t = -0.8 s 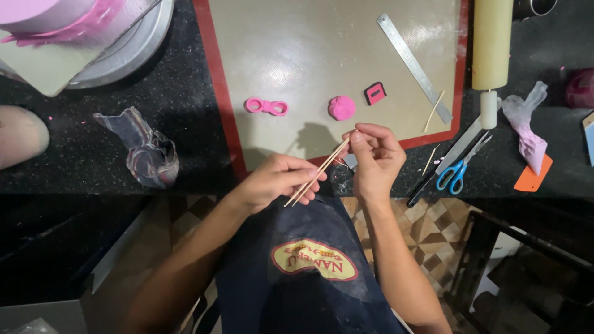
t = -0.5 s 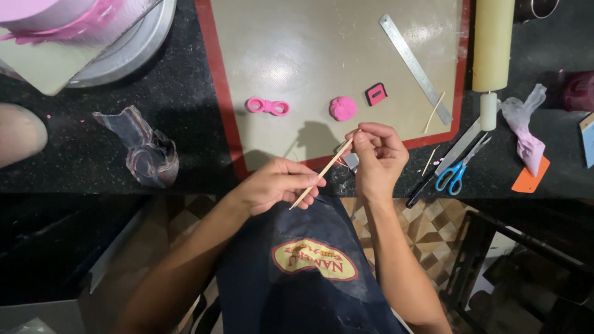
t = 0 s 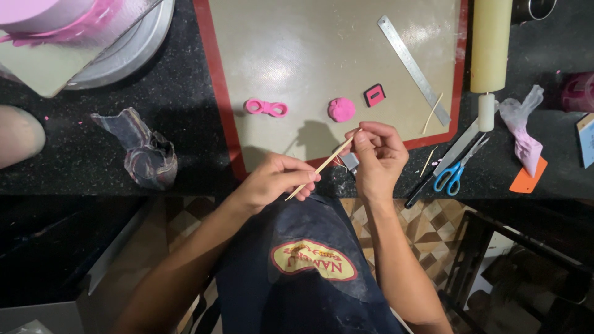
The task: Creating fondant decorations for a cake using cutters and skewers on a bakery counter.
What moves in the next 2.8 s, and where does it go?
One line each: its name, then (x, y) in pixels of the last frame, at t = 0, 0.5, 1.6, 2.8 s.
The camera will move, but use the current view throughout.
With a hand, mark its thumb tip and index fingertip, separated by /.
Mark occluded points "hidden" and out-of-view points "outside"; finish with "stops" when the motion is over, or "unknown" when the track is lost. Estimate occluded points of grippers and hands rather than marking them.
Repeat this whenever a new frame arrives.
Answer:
split wooden skewer: (321, 168) (338, 148) (330, 158) (362, 165)
left hand: (311, 175)/(318, 178) (317, 166)/(319, 167) (314, 160)/(316, 156) (289, 166)/(289, 159)
right hand: (361, 134)/(364, 122) (326, 163)/(324, 160) (319, 159)/(321, 158) (360, 174)/(358, 181)

